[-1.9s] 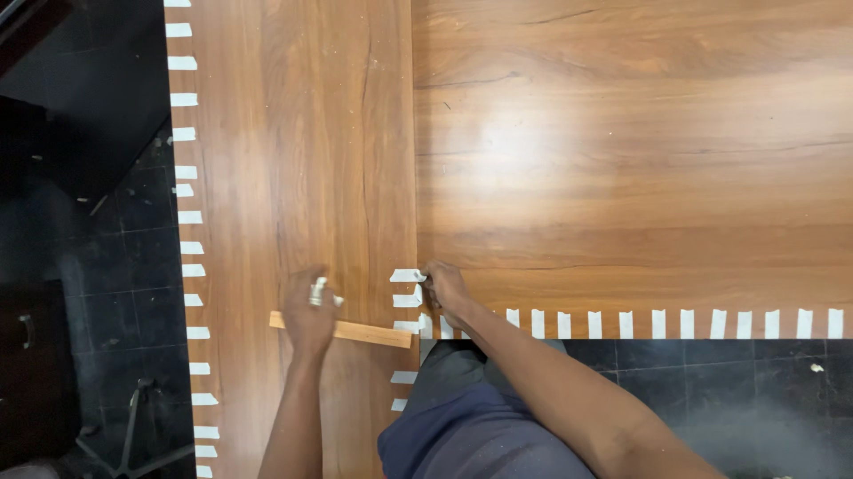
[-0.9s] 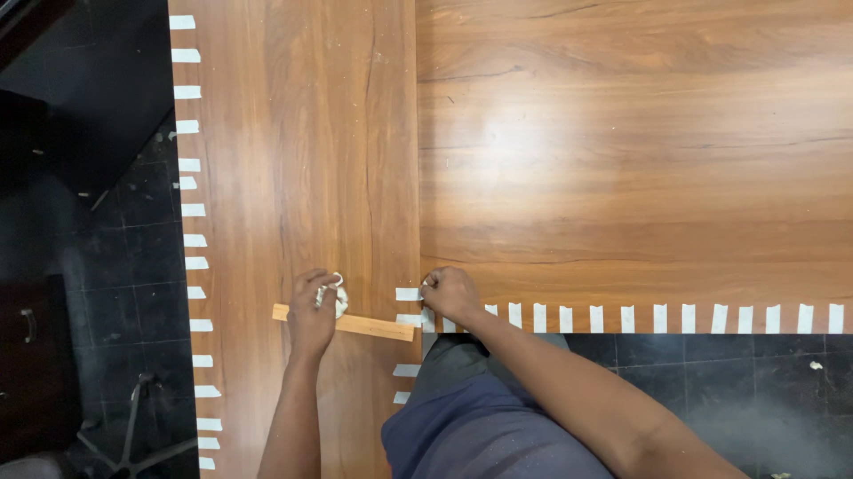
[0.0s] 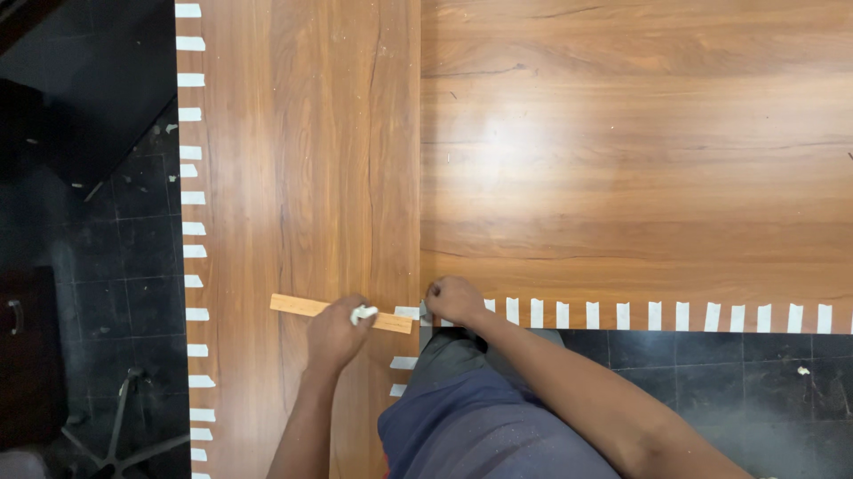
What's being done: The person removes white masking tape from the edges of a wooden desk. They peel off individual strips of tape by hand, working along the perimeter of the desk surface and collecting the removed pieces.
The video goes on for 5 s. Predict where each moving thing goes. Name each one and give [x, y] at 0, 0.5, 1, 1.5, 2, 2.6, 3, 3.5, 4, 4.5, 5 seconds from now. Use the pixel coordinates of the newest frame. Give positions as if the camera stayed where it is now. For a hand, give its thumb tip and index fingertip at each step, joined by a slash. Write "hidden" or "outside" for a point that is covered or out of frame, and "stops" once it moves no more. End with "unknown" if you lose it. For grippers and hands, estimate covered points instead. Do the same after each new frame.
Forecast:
crumpled wad of white masking tape: [363, 314] [401, 332] [406, 325] [386, 302] [390, 328] [434, 287] [490, 284] [498, 334] [519, 392] [493, 378] [468, 382]
left hand: [375, 310]/[364, 308] [409, 335]/[400, 312] [416, 321]/[400, 320] [392, 305]/[384, 299] [404, 327]/[392, 322] [437, 288]/[419, 252] [506, 278]/[463, 250] [427, 365]/[395, 352] [427, 378]/[397, 366] [424, 378]/[392, 362] [424, 377]/[397, 372]
right hand: [427, 299]/[431, 304] [428, 306]/[428, 314] [420, 310]/[426, 317] [392, 290]/[394, 292] [399, 310]/[410, 314] [439, 257]/[413, 275] [483, 254]/[471, 256] [477, 311]/[467, 300] [489, 375]/[493, 377] [469, 363]/[476, 365] [442, 365]/[449, 369]

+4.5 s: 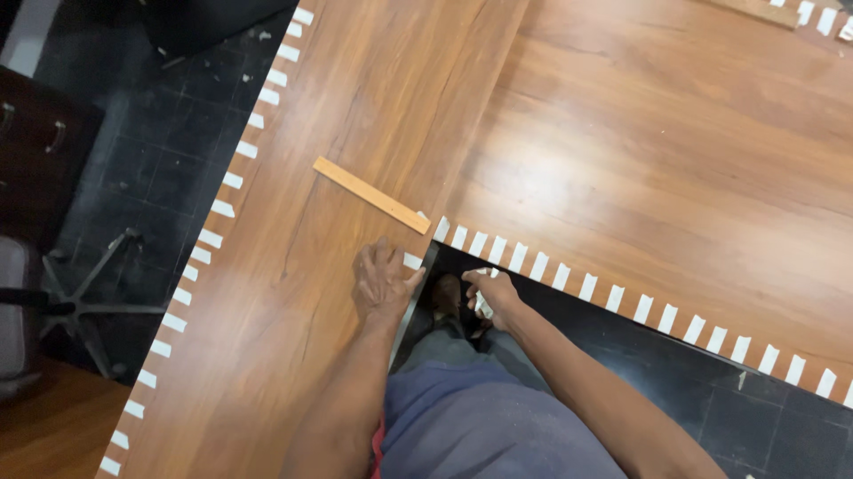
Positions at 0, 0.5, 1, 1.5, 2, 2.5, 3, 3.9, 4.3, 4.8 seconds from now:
crumpled wad of white masking tape: [481, 298] [456, 300] [445, 301] [438, 288] [454, 275] [446, 272] [445, 294] [432, 313] [424, 306] [440, 301]
white masking tape strip: [412, 261] [412, 261] [412, 261] [415, 264] [429, 272] [430, 271] [435, 272] hidden hidden hidden
white masking tape strip: [396, 283] [396, 283] [396, 283] [396, 283] [396, 283] [396, 283] [396, 283] [396, 283] [403, 287] [420, 292]
left hand: [421, 274]/[399, 249] [422, 273]/[399, 260] [396, 269]/[398, 262] [413, 267]/[405, 258] [454, 290]/[459, 294] [406, 294]/[381, 269] [407, 305]/[386, 273] [390, 291]/[386, 281] [386, 288]/[385, 278] [429, 304]/[422, 304]
right hand: [466, 276]/[470, 283] [439, 276]/[442, 284] [429, 278]/[429, 285] [423, 259]/[423, 273] [437, 270]/[441, 269] [434, 269]/[440, 271] [441, 277]/[454, 283] [417, 287]/[418, 303] [408, 286]/[412, 299] [412, 290]/[418, 296]

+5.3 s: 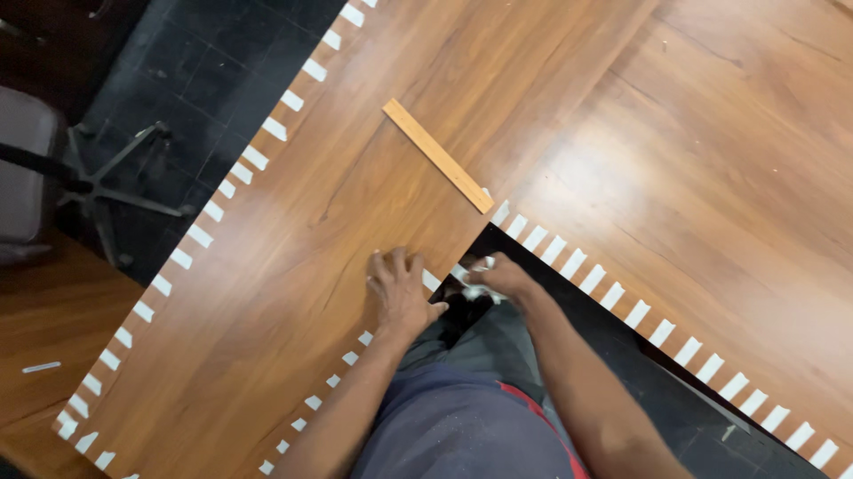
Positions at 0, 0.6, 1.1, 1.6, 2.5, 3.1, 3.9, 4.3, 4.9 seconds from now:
crumpled wad of white masking tape: [480, 282] [465, 283] [490, 323] [495, 330] [464, 307] [468, 303] [459, 295] [465, 282] [502, 336]
white masking tape strip: [431, 279] [431, 279] [431, 279] [431, 279] [434, 286] [438, 289] [448, 293] hidden hidden
left hand: [445, 307]/[422, 256] [441, 294]/[425, 260] [438, 294]/[417, 263] [438, 295]/[422, 266] [420, 283]/[422, 275] [458, 314]/[449, 298] [457, 362]/[450, 358] [470, 380]/[464, 381] [438, 428]/[433, 426]
right hand: [465, 277]/[471, 278] [462, 262]/[462, 266] [483, 307]/[472, 294] [486, 310]/[478, 319] [452, 277]/[449, 293] [443, 284]/[447, 293] [448, 296]/[454, 294] [455, 273]/[465, 268] [484, 319]/[480, 329]

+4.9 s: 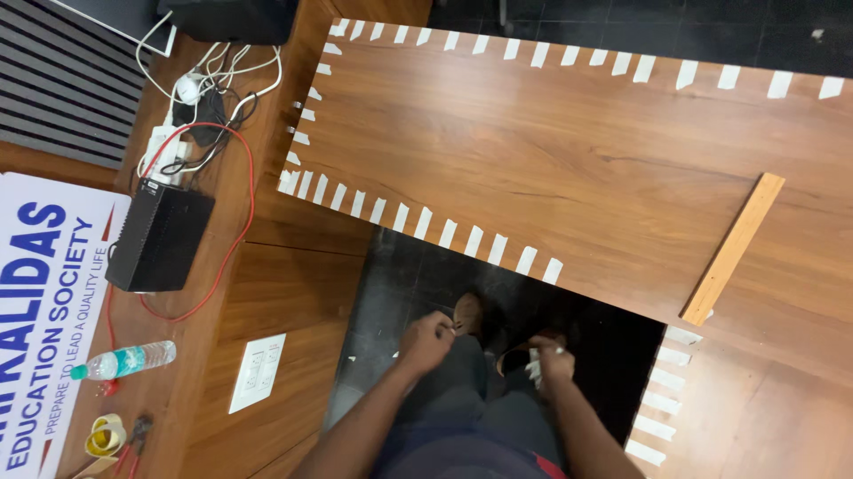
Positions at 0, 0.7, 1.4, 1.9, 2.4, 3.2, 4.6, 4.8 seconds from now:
crumpled wad of white masking tape: [536, 366] [457, 337] [318, 233] [299, 228] [295, 229] [303, 246] [316, 230] [310, 226]
left hand: [451, 330]/[449, 324] [301, 209]/[285, 200] [294, 181]/[291, 181] [273, 166]/[284, 174] [306, 192]/[309, 193] [317, 229]/[317, 230] [312, 178]/[315, 174] [312, 175]/[318, 173]
right hand: [545, 344]/[534, 342] [460, 303]/[448, 315] [320, 211]/[320, 217] [302, 205]/[303, 211] [296, 208]/[298, 213] [303, 220]/[319, 220] [329, 195]/[323, 215] [328, 192]/[318, 212]

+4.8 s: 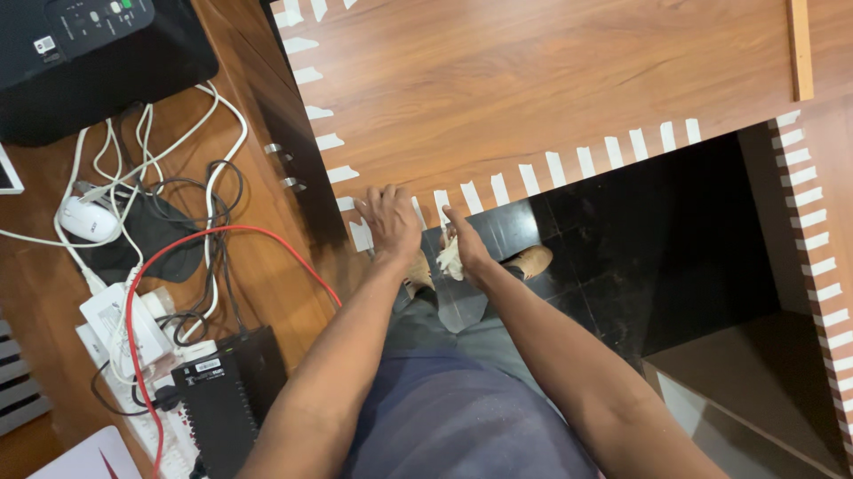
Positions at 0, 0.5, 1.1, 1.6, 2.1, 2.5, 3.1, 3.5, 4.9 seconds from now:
crumpled wad of white masking tape: [450, 258] [445, 270] [470, 273] [488, 276] [484, 257] [470, 237] [468, 260] [454, 256] [494, 262]
white masking tape strip: [418, 213] [426, 239] hidden hidden hidden hidden hidden hidden hidden
white masking tape strip: [441, 204] [441, 204] [441, 204] [441, 204] [441, 204] [449, 200] [455, 233] hidden hidden
left hand: [405, 206]/[407, 200] [432, 280]/[430, 268] [444, 230]/[438, 203] [455, 221]/[442, 184] [449, 211]/[440, 189] [447, 198]/[441, 193] [464, 241]/[463, 229] [474, 220]/[472, 181] [479, 216]/[474, 190]
right hand: [446, 207]/[443, 239] [425, 247]/[424, 248] [443, 228]/[442, 232] [498, 259]/[495, 245] [492, 221]/[476, 250] [469, 203]/[460, 225] [459, 239]/[457, 244] [456, 216]/[443, 222] [500, 228]/[488, 248]

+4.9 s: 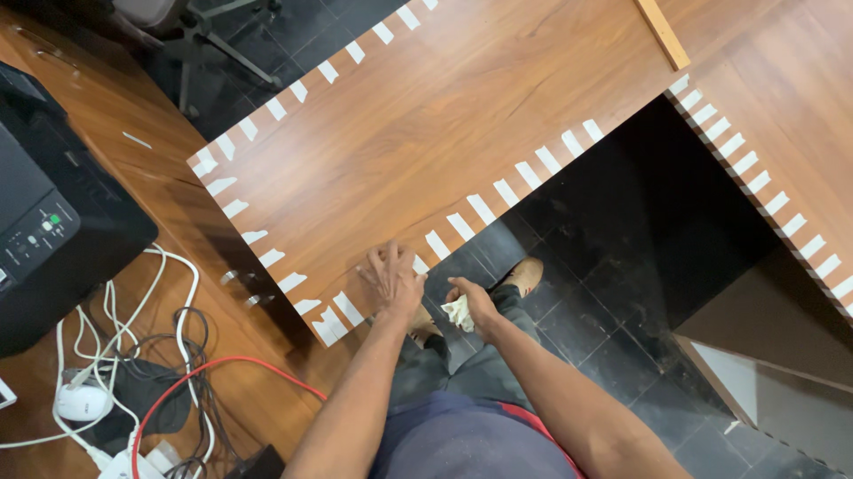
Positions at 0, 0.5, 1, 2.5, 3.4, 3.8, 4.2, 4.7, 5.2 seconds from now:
crumpled wad of white masking tape: [458, 313] [447, 305] [449, 299] [512, 288] [477, 281] [477, 292] [455, 283] [502, 293] [502, 298]
white masking tape strip: [437, 245] [437, 245] [437, 245] [437, 245] [454, 260] [453, 265] hidden hidden hidden
left hand: [425, 279]/[412, 258] [407, 259]/[406, 261] [436, 296]/[433, 294] [429, 239]/[426, 237] [454, 279]/[453, 276] [470, 301]/[468, 288] [455, 289]/[452, 279] [440, 236]/[433, 239] [468, 238]/[457, 207]
right hand: [453, 279]/[449, 301] [443, 270]/[436, 291] [432, 275]/[429, 282] [503, 271]/[500, 281] [458, 258]/[458, 274] [462, 273]/[463, 280] [451, 254]/[447, 258] [505, 269]/[499, 273] [508, 261]/[493, 282]

